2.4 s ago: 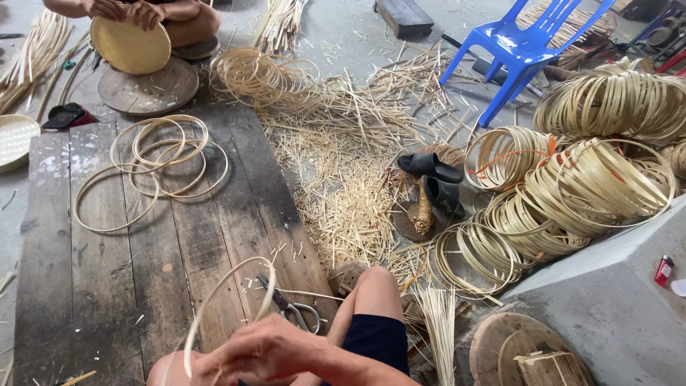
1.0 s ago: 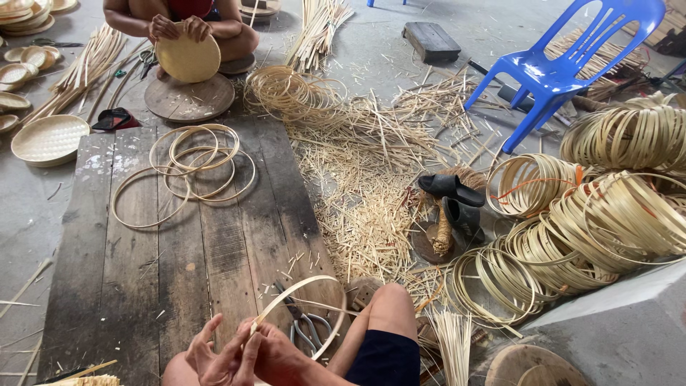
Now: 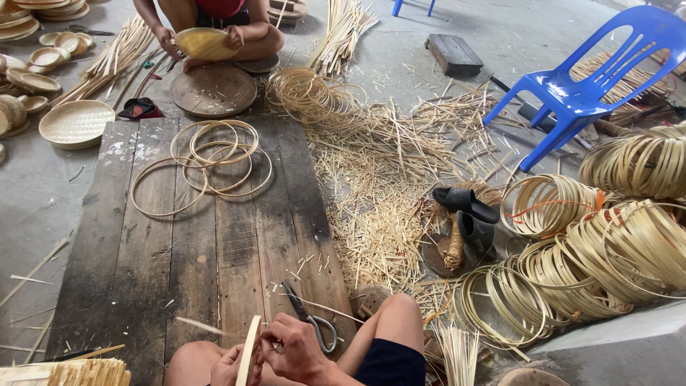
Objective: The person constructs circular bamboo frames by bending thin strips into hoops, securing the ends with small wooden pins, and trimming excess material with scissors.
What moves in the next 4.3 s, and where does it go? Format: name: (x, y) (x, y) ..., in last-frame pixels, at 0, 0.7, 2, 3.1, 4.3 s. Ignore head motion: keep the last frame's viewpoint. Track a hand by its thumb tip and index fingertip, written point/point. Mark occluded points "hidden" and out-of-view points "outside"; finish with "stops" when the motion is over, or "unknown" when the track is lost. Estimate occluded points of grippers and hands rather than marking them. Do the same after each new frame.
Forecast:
bamboo hoop: (250, 352) (231, 334) (234, 315) (195, 310) (220, 311)
metal scissors: (311, 320) (311, 320) (311, 320) (298, 340) (261, 367)
left hand: (247, 346)/(258, 345) (174, 324)/(173, 328) (185, 329)/(188, 330) (180, 333)/(184, 324) (211, 335)/(214, 325)
right hand: (263, 342)/(264, 336) (331, 287)/(321, 291) (316, 321)/(323, 315) (309, 359)/(309, 348) outside/(296, 371)

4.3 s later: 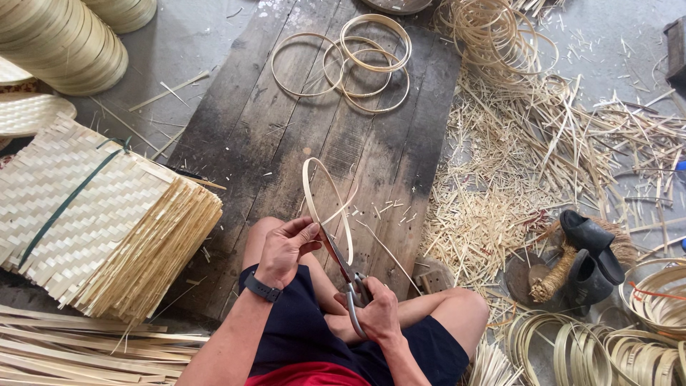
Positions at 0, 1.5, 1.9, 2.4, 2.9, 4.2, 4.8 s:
bamboo hoop: (327, 212) (353, 305) (352, 325) (323, 311) (348, 268) (345, 54) (345, 54)
metal scissors: (349, 284) (362, 266) stops
left hand: (312, 228)/(317, 221) (326, 240)/(334, 248) (331, 231)/(323, 271) (325, 245)/(330, 265) (292, 217)/(302, 231) (175, 348)/(184, 327) (185, 346)/(182, 338)
right hand: (337, 297)/(362, 297) (332, 256)/(337, 240) (325, 273)/(337, 270) (345, 261)/(355, 254) (424, 230)/(395, 236) (367, 222)/(363, 223) (356, 268)/(358, 271)

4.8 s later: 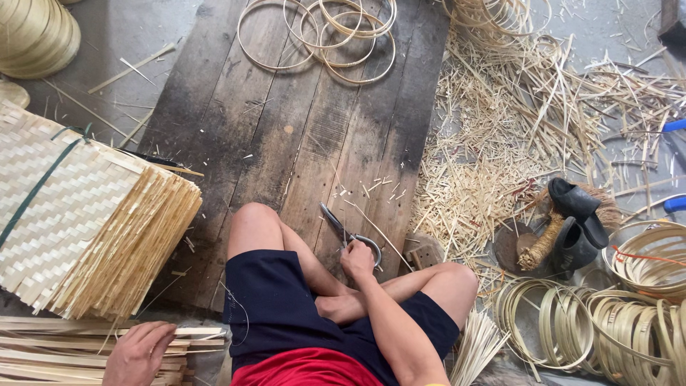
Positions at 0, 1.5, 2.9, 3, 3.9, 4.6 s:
long flat bamboo strip: hidden (380, 282) (245, 277) (246, 278) (320, 198) (343, 213)
thin bamboo binding strip: hidden (481, 270) (279, 303) (280, 302) (285, 314) (303, 300)
left hand: (175, 335)/(171, 328) (181, 303)/(177, 304) (286, 232)/(280, 239) (284, 233)/(279, 238) (286, 234)/(294, 234) (303, 247)/(312, 253)
right hand: (345, 245)/(347, 247) (593, 270)/(611, 266) (299, 247)/(291, 241) (300, 242)/(300, 236) (328, 239)/(319, 239) (318, 233)/(322, 232)

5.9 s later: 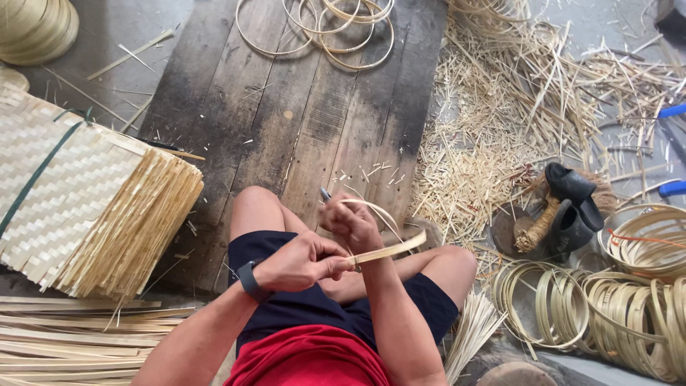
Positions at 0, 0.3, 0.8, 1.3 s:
long flat bamboo strip: (386, 251) (355, 212) (356, 177) (340, 209)
thin bamboo binding strip: (373, 210) (286, 151) (358, 280) (304, 157)
left hand: (343, 263)/(347, 268) (316, 240)/(326, 233) (309, 219)/(318, 226) (318, 240)/(325, 239)
right hand: (338, 204)/(332, 211) (329, 230)/(324, 228) (339, 243)/(336, 246) (329, 240)/(328, 234)

